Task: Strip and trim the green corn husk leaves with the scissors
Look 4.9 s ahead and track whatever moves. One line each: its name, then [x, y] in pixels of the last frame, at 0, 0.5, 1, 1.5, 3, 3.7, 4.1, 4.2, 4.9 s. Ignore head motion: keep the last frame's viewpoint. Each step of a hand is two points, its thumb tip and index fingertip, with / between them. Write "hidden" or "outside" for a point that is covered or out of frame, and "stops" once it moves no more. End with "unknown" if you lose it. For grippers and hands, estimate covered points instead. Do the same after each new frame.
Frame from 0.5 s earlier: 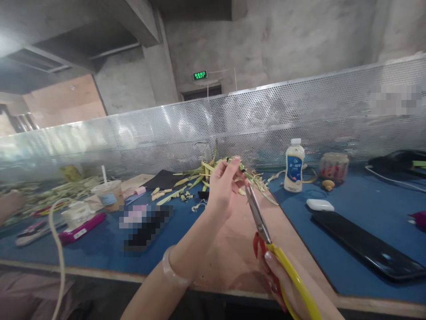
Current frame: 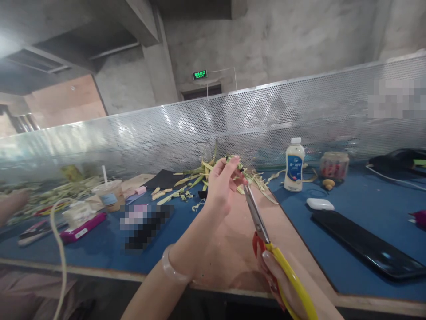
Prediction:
right hand: [257, 250]/[264, 275] [257, 254]/[266, 279] [260, 249]/[264, 276] [265, 260]/[264, 277] [266, 250]/[267, 271] [265, 250]/[261, 267] [264, 249]/[265, 273] [264, 250]/[264, 272] [262, 254]/[261, 276]

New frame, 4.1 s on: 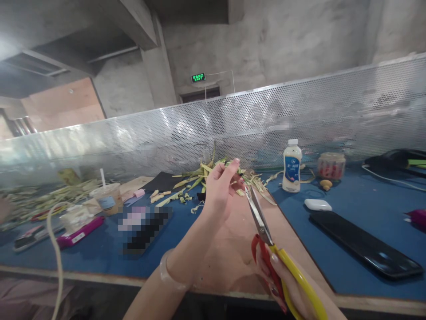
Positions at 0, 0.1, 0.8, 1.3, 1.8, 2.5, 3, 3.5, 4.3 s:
small woven green husk piece: [238, 170] [237, 170] [236, 170] [238, 171] [231, 167] [229, 166] [236, 168] [238, 170] [239, 171]
left hand: [240, 159]/[232, 173] [241, 159]/[232, 173] [238, 160]/[230, 170] [239, 162]/[229, 172] [234, 161]/[227, 170] [229, 158]/[225, 168] [239, 160]/[229, 173] [240, 162]/[230, 175] [241, 163]/[230, 175]
right hand: [263, 251]/[264, 275] [262, 251]/[263, 273] [260, 255]/[260, 278] [263, 258]/[260, 279] [268, 258]/[261, 269] [262, 256]/[258, 268] [264, 254]/[265, 278] [266, 253]/[262, 270] [264, 253]/[262, 271]

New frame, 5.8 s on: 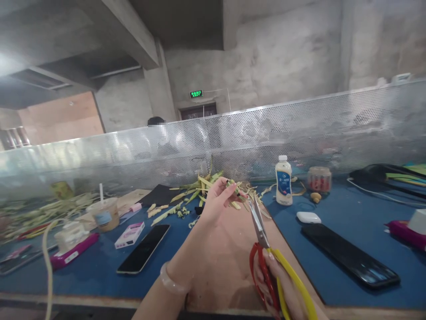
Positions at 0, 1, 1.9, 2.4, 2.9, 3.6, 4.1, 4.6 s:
left hand: [235, 185]/[231, 189] [234, 183]/[228, 188] [239, 187]/[230, 191] [240, 187]/[230, 191] [240, 186]/[232, 190] [240, 188]/[233, 190] [241, 187]/[232, 189] [245, 190]/[234, 192]

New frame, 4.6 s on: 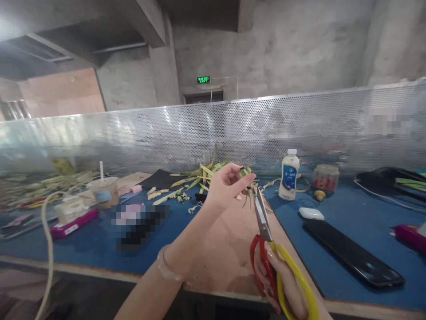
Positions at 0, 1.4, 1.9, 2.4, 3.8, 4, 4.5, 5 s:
right hand: [260, 244]/[262, 276] [261, 245]/[264, 278] [262, 243]/[263, 276] [262, 249]/[262, 277] [263, 257]/[262, 280] stops

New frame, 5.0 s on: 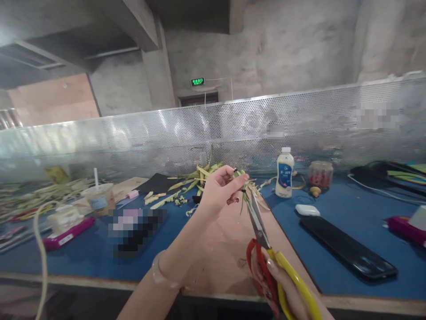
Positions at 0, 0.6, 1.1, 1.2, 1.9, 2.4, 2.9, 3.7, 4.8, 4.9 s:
left hand: [245, 177]/[233, 182] [246, 177]/[233, 180] [247, 176]/[234, 180] [246, 176]/[233, 180] [245, 175]/[232, 181] [246, 177]/[235, 182] [247, 178]/[236, 182] [244, 175]/[233, 180] [239, 170]/[230, 175] [240, 171]/[231, 176]
right hand: [259, 257]/[258, 281] [259, 253]/[261, 280] [257, 250]/[259, 280] [258, 250]/[260, 280] [254, 251]/[260, 282] [256, 250]/[261, 282] [256, 251]/[261, 282] [259, 250]/[262, 280] stops

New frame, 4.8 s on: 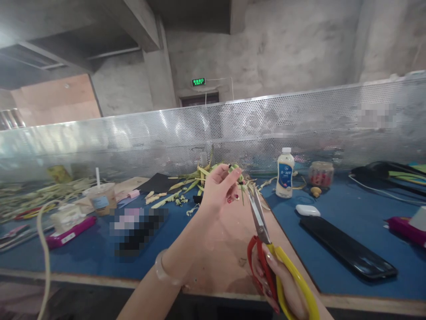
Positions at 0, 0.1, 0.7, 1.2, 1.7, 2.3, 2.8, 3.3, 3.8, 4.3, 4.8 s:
small woven green husk piece: [238, 173] [238, 173] [242, 175] [236, 171] [234, 171] [230, 170] [231, 171] [232, 171] [222, 168] [227, 170] [231, 172]
left hand: [239, 170]/[230, 175] [240, 171]/[231, 175] [245, 174]/[234, 179] [238, 169]/[230, 174] [239, 169]/[232, 176] [238, 170]/[228, 176] [241, 170]/[228, 176] [241, 170]/[228, 177] [229, 163]/[218, 174] [233, 166]/[222, 177] [237, 167]/[225, 179]

